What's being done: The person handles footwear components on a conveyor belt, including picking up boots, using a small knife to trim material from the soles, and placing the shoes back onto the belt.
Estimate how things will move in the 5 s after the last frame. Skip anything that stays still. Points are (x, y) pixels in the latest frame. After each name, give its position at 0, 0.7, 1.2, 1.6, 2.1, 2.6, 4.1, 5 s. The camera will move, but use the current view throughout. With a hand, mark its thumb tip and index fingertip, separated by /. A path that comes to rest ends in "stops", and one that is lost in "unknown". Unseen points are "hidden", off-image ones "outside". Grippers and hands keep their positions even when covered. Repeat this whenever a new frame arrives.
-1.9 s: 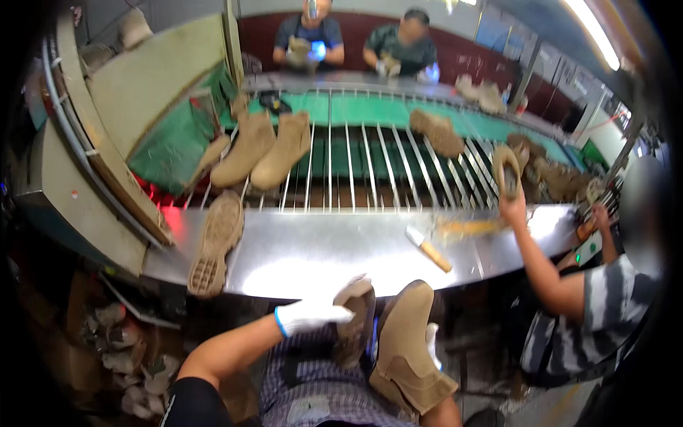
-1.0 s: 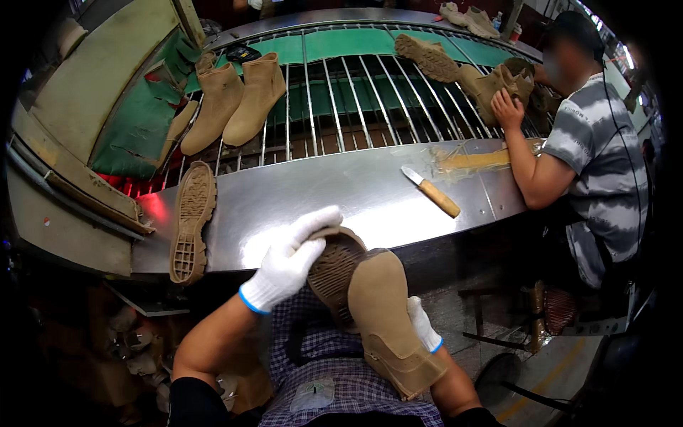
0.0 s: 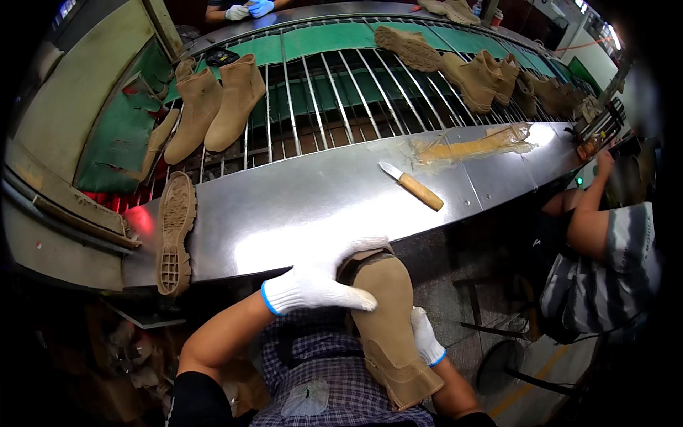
tan suede ankle boot: (391, 326) (384, 335) (377, 339) (373, 340) (372, 341) (369, 313) (346, 348) (297, 325)
brown rubber sole: (354, 267) (355, 289) (367, 275) (364, 281) (365, 283) hidden (341, 269) (300, 252)
left hand: (370, 310)/(377, 237) (365, 335)/(373, 266) (356, 337)/(362, 267) (348, 345)/(357, 275) (345, 343)/(359, 284) (358, 272)/(369, 200) (325, 298)/(335, 248) (284, 296)/(269, 214)
right hand: (408, 304)/(379, 306) (407, 315)/(374, 309) (400, 317)/(370, 308) (394, 321)/(365, 309) (390, 324)/(365, 311) (403, 275)/(368, 273) (364, 286)/(346, 239) (309, 290)/(308, 243)

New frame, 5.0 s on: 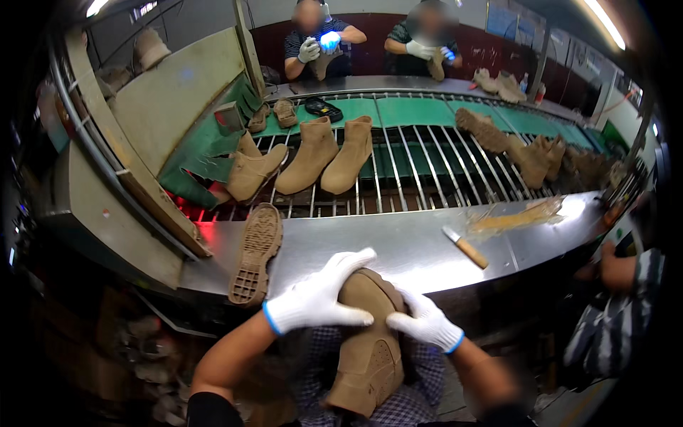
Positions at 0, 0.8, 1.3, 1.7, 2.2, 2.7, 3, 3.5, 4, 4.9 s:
tan suede ankle boot: (368, 347) (369, 350) (370, 350) (373, 350) (375, 263) (385, 257) (373, 279) (442, 247) (471, 253) (350, 298)
brown rubber sole: (384, 286) (389, 303) (371, 279) (412, 354) (411, 224) (424, 222) (441, 241) (467, 235) (483, 242) (345, 271)
left hand: (367, 320)/(369, 252) (374, 285)/(372, 281) (354, 261)/(372, 274) (362, 266)/(365, 257) (346, 249)/(341, 208) (390, 289)/(378, 217) (397, 318)/(362, 257) (445, 283)/(408, 239) (462, 279)/(434, 254) (329, 313)/(308, 295)
right hand: (385, 318)/(386, 284) (399, 328)/(400, 297) (376, 327)/(381, 289) (355, 308)/(368, 255) (498, 281)/(477, 207) (435, 209)/(421, 179) (487, 226)/(450, 194) (478, 257)/(449, 213) (485, 241)/(472, 233) (486, 252)/(487, 243)

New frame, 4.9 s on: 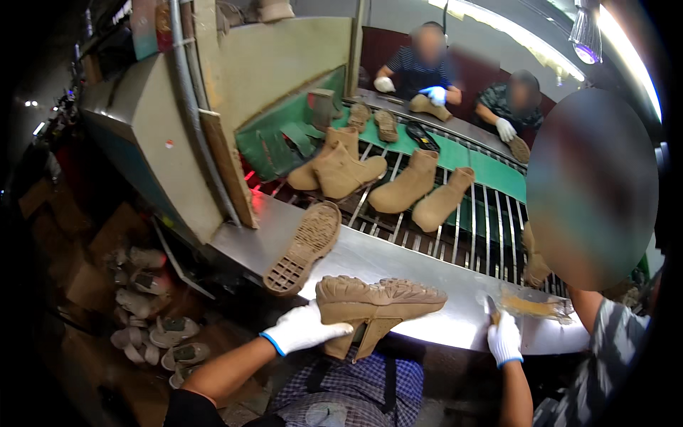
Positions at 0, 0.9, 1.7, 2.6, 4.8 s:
tan suede ankle boot: (371, 318) (409, 322) (407, 316) (412, 315) (413, 340)
brown rubber sole: (379, 292) (435, 295) (430, 290) (437, 290) (406, 292)
small wooden-handled knife: (493, 311) (444, 314) (436, 319) (426, 322) (488, 317)
left hand: (349, 324)/(333, 299) (392, 331)/(394, 277) (391, 322)/(396, 272) (392, 316)/(405, 293) (480, 305)/(481, 292)
right hand: (496, 324)/(500, 316) (444, 324)/(459, 323) (433, 332)/(448, 330) (420, 335)/(433, 335) (478, 314)/(487, 305)

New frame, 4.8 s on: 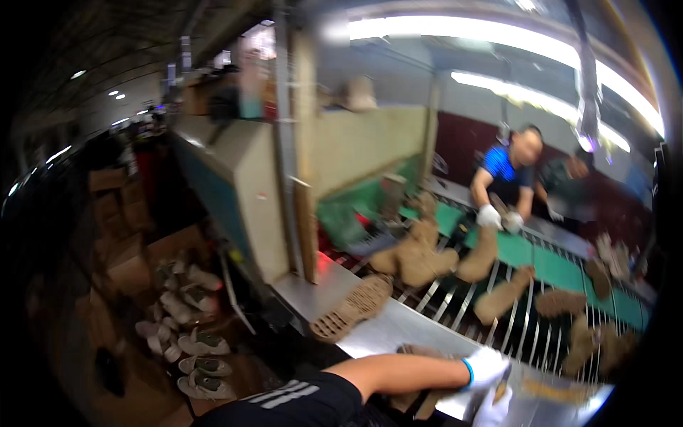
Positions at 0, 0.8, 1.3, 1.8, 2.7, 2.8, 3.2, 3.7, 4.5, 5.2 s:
tan suede ankle boot: (422, 397) (436, 383) (429, 374) (434, 375) (423, 381) (420, 383) (437, 379) (427, 378) (425, 378) (426, 383)
brown rubber sole: (425, 352) (440, 355) (453, 346) (460, 346) (465, 350) (464, 349) (470, 348) stops
small wooden-handled knife: (502, 386) (481, 371) (452, 366) (458, 368) (472, 359) (457, 365) (478, 386) (478, 367) (483, 385) (467, 364)
left hand: (493, 371)/(496, 359) (411, 361)/(414, 336) (429, 361)/(433, 338) (432, 366)/(450, 340) (453, 367)/(468, 332) (450, 367)/(465, 332) (460, 369)/(475, 327) (460, 372)/(480, 340) (459, 372)/(478, 350) (462, 374)/(484, 335)
right hand: (491, 382)/(503, 375) (471, 380)/(483, 370) (446, 377)/(439, 380) (450, 379)/(461, 373) (459, 368)/(463, 371) (446, 375)/(454, 380) (472, 387)/(469, 388) (474, 373)/(466, 378) (476, 392)/(474, 394) (460, 385)/(469, 365)

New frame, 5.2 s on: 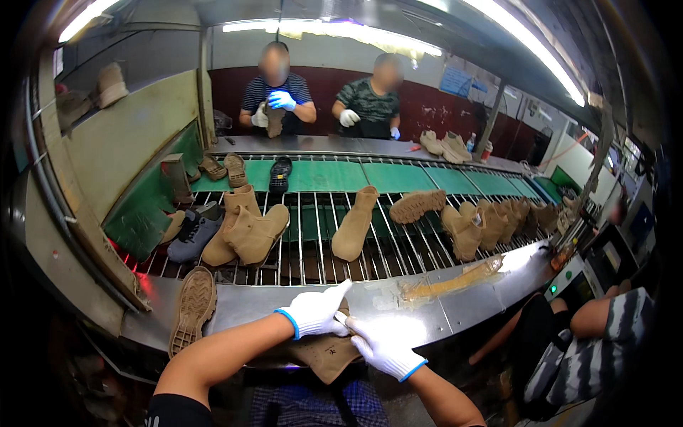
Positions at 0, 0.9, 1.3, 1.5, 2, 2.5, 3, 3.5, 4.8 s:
tan suede ankle boot: (322, 352) (308, 346) (302, 346) (305, 346) (295, 342) (294, 353) (353, 292) (434, 227) (434, 227)
brown rubber sole: (341, 306) (306, 313) (303, 312) (310, 312) (285, 317) (279, 329) (341, 272) (418, 209) (418, 209)
small wooden-handled knife: (346, 321) (316, 335) (317, 338) (320, 335) (346, 318) (385, 328) stops
tan suede ankle boot: (354, 224) (354, 224) (354, 224) (354, 224) (354, 224) (354, 224) (354, 224) (354, 224) (292, 376)
left hand: (347, 331)/(345, 283) (293, 340)/(287, 308) (287, 336)/(284, 309) (290, 332)/(290, 311) (253, 322)/(257, 305) (281, 350)/(265, 310) (250, 358)/(232, 333) (260, 354)/(255, 337) (276, 340)/(254, 317)
right hand: (354, 340)/(349, 319) (327, 351)/(322, 327) (330, 354)/(320, 329) (332, 353)/(325, 330) (351, 332)/(353, 308) (289, 350)/(282, 310) (349, 299)/(357, 281) (365, 228)/(391, 212) (299, 400)/(293, 389)

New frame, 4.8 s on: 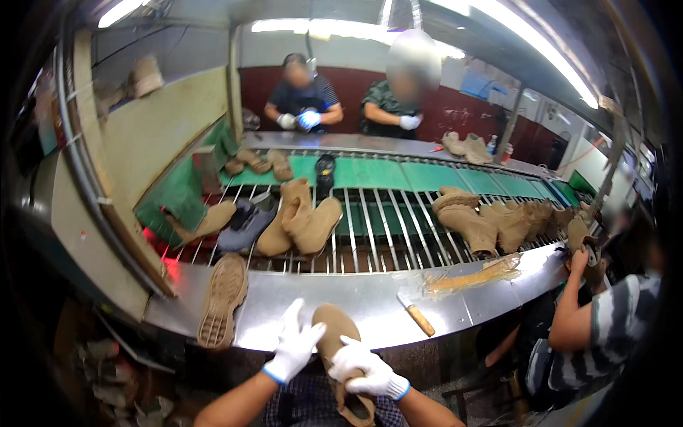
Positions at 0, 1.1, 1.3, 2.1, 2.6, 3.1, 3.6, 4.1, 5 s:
tan suede ankle boot: (344, 358) (395, 380) (408, 371) (390, 405) (384, 405) (380, 408) (395, 390) (368, 397) (376, 414)
brown rubber sole: (222, 301) (258, 328) (300, 348) (367, 360) (359, 364) (361, 367) (360, 354) (358, 337) (376, 356)
left hand: (322, 327)/(300, 305) (278, 293)/(277, 291) (313, 310)/(318, 291) (378, 396)/(380, 344) (368, 394)/(370, 349) (361, 401)/(368, 358) (394, 365)/(405, 325) (358, 353)/(364, 323) (375, 371)/(384, 347)
right hand: (341, 385)/(335, 375) (402, 371)/(384, 373) (402, 371)/(385, 373) (388, 393)/(370, 396) (382, 396)/(366, 397) (386, 393)/(363, 394) (412, 371)/(377, 370) (378, 344)/(372, 317) (397, 374)/(391, 338)

